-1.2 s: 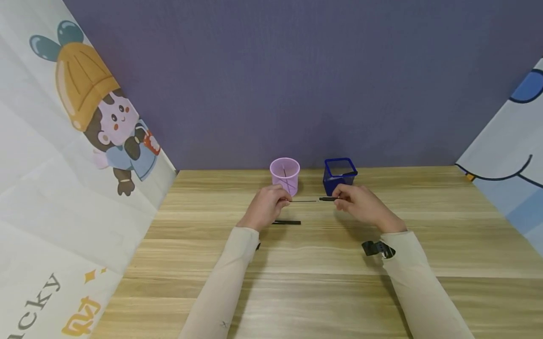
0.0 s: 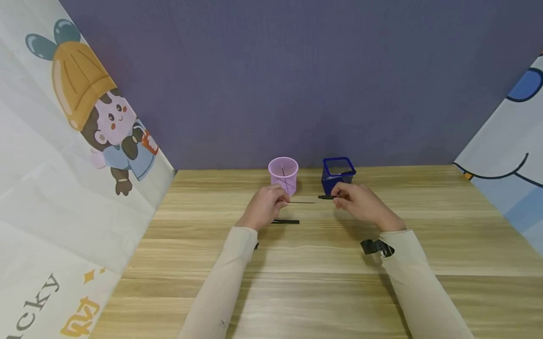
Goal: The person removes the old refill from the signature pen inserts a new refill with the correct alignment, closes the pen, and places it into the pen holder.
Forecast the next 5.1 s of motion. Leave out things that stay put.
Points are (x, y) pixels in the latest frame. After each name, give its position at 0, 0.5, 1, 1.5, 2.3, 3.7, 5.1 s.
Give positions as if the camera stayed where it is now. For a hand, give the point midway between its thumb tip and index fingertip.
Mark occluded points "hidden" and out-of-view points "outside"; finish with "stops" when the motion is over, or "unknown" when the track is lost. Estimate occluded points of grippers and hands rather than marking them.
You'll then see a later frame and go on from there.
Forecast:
thin black pen refill: (300, 202) (298, 204) (297, 204) (295, 203) (292, 205) (287, 212) (287, 212)
left hand: (291, 204) (289, 205) (288, 206) (286, 205) (281, 207) (279, 213) (278, 195)

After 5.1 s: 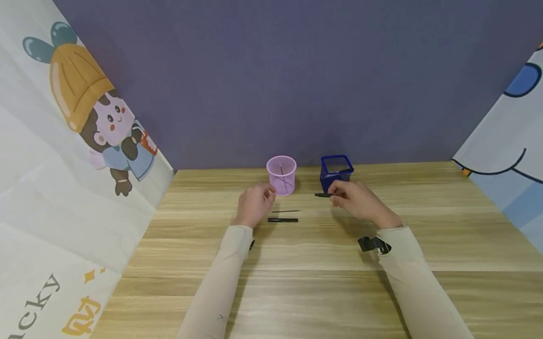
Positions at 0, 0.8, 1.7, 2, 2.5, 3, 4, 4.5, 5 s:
thin black pen refill: (280, 178) (280, 178) (281, 178) (280, 175) (277, 170) (267, 172) (287, 190) (290, 195) (293, 198)
left hand: (277, 194) (277, 165) (276, 166) (277, 168) (271, 164) (259, 176) (280, 198) (284, 203) (285, 206)

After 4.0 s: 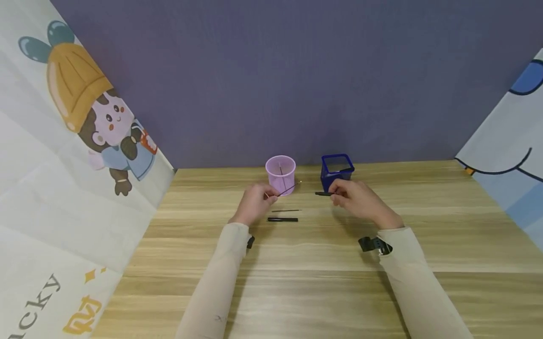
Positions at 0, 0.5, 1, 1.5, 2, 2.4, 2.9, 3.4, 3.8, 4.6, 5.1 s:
thin black pen refill: (287, 190) (291, 195) (294, 197) (294, 202) (295, 202) (296, 202) (297, 201) (298, 200) (299, 201) (302, 202) (304, 203)
left hand: (280, 198) (284, 203) (285, 205) (286, 207) (287, 207) stops

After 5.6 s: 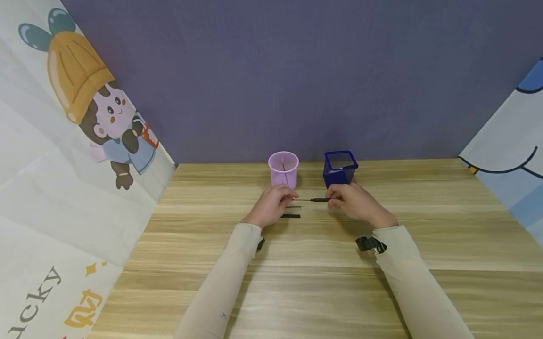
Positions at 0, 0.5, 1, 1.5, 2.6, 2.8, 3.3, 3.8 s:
black pen rear barrel: (289, 216) (289, 216) (289, 216) (289, 216) (289, 216) (290, 217) (291, 215) (286, 202)
left hand: (297, 199) (299, 200) (303, 202) (304, 202) (286, 215) (285, 219) (287, 217) (284, 205)

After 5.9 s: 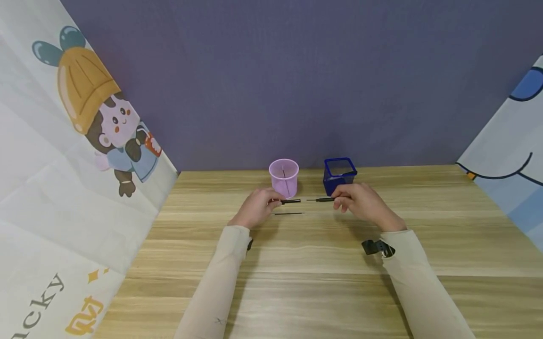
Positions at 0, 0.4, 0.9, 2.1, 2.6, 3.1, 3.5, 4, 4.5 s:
black pen front section: (327, 200) (326, 200) (325, 200) (322, 201) (321, 201) (321, 201) (320, 201) (317, 207) (317, 206)
right hand: (338, 201) (338, 202) (336, 202) (334, 202) (333, 202) (332, 203) (331, 203) (327, 209) (327, 208)

